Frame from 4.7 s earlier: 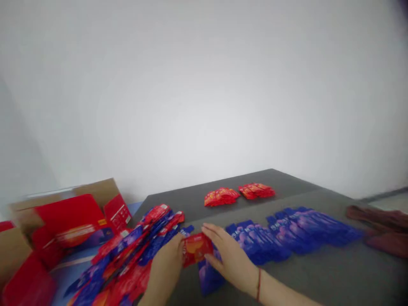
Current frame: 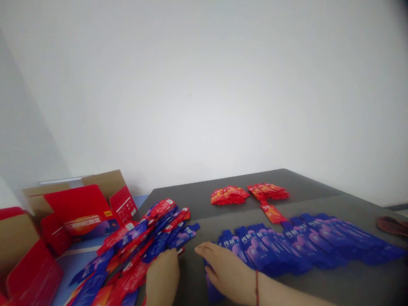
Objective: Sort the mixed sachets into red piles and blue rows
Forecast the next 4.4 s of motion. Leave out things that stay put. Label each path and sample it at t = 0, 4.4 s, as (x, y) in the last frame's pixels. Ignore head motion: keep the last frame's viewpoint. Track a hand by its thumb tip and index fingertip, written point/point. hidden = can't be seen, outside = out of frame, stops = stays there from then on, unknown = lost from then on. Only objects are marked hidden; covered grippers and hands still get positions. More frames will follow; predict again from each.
left hand: (170, 258)/(174, 260) (282, 277)/(282, 265)
right hand: (209, 271)/(192, 253) (300, 228)/(286, 208)

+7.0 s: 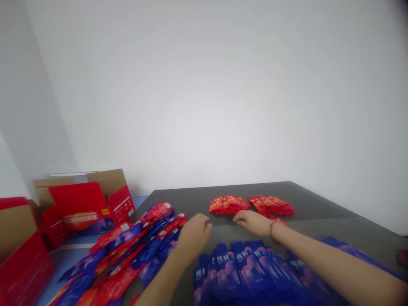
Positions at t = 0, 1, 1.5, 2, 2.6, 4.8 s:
heap of mixed red and blue sachets: (131, 253) (141, 254) (159, 249) (158, 242) (158, 248) (158, 248)
right hand: (239, 224)/(233, 223) (154, 228)/(158, 228) (179, 217)/(177, 219) (201, 252)/(191, 234) (188, 269)/(182, 237) unknown

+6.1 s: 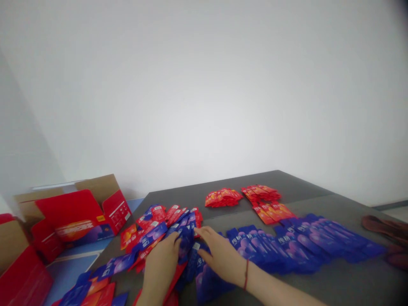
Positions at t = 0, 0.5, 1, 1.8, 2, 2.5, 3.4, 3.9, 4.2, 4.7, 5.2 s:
blue sachet: (186, 242) (218, 249) (227, 257) (288, 232) (291, 238) (292, 235) (290, 237) (294, 237) (368, 286) (367, 293) (357, 284)
left hand: (178, 240)/(181, 241) (208, 248)/(203, 254) (211, 236)/(207, 257) (202, 230)/(209, 230) (202, 231)/(209, 232) (202, 231)/(209, 233) (201, 229)/(208, 232) (202, 230)/(207, 233) (201, 231)/(206, 233) (200, 228)/(205, 231) (166, 244)/(166, 238)
right hand: (202, 252)/(193, 231) (221, 235)/(215, 231) (232, 248)/(223, 237) (304, 248)/(281, 231) (301, 252)/(282, 239) (296, 270)/(282, 241) (296, 264)/(281, 240) (311, 255)/(288, 235) outside/(354, 280) outside/(351, 290) unknown

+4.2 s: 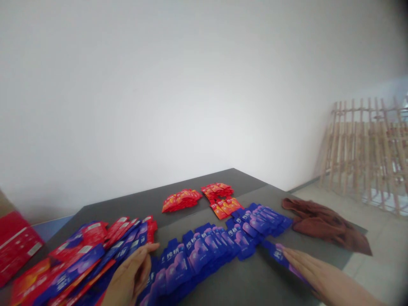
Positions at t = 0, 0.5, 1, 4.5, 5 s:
blue sachet: (282, 258) (288, 264) (266, 270) stops
left hand: (147, 248)/(156, 248) (145, 245)/(154, 246) (98, 278)/(100, 269) (104, 248)/(111, 246) (111, 249)/(114, 249)
right hand: (301, 276)/(277, 253) (290, 296)/(276, 261) unknown

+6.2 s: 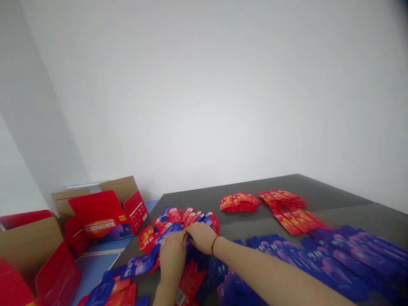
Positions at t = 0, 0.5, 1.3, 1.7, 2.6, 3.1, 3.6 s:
blue sachet: (189, 243) (202, 245) (200, 248) (204, 253) outside hidden hidden
left hand: (184, 236)/(188, 236) (193, 228)/(188, 239) (201, 234)/(191, 246) (206, 235)/(196, 249) (193, 227)/(194, 226) (192, 227)/(194, 228) (200, 228)/(201, 227)
right hand: (190, 240)/(185, 235) (206, 235)/(202, 231) (206, 254)/(199, 242) (213, 265)/(203, 251) outside unknown

